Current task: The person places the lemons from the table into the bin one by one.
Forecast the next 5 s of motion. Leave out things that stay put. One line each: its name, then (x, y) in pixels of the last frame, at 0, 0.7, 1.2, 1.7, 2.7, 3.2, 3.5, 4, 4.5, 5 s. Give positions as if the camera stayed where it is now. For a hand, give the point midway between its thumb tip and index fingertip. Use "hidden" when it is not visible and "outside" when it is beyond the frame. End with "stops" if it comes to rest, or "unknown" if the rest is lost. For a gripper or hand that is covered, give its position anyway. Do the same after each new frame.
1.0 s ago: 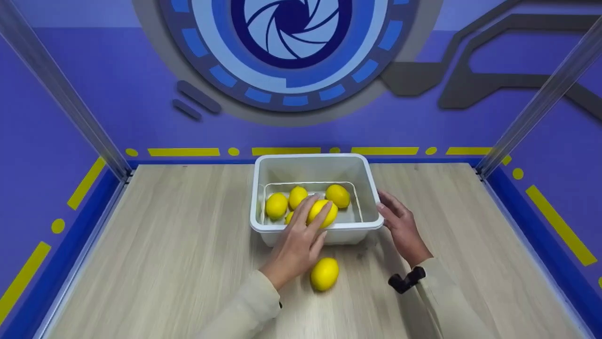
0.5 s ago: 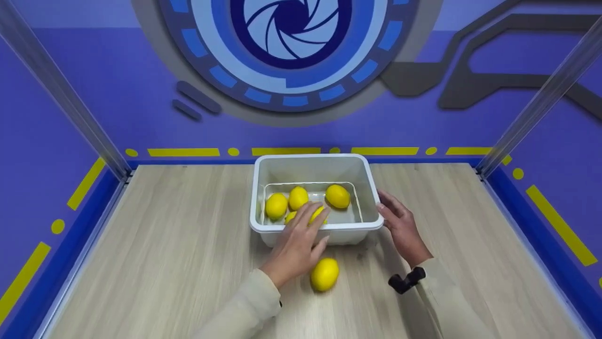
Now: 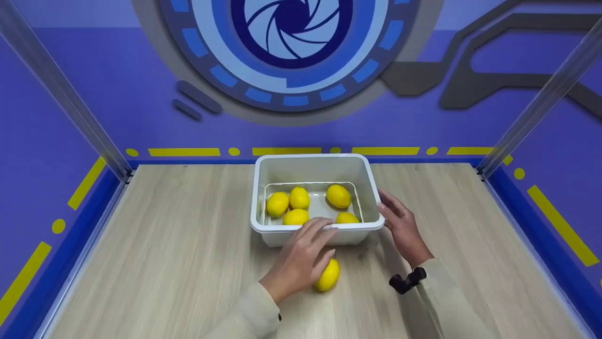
left hand: (340, 242) (345, 261) (345, 272) (343, 277) (340, 281) (341, 282) (342, 282) (342, 279) (342, 277) (343, 274)

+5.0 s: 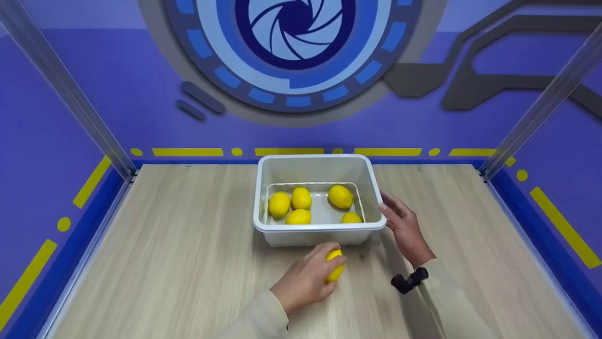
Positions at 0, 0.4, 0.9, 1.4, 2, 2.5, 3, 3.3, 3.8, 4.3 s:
yellow lemon: (332, 266) (335, 263) (337, 260) (340, 257) (342, 247) (336, 234) (336, 226) (334, 222) (333, 216) (329, 212)
left hand: (344, 273) (347, 272) (350, 270) (354, 266) (354, 256) (350, 244) (348, 235) (348, 232) (347, 226) (345, 219)

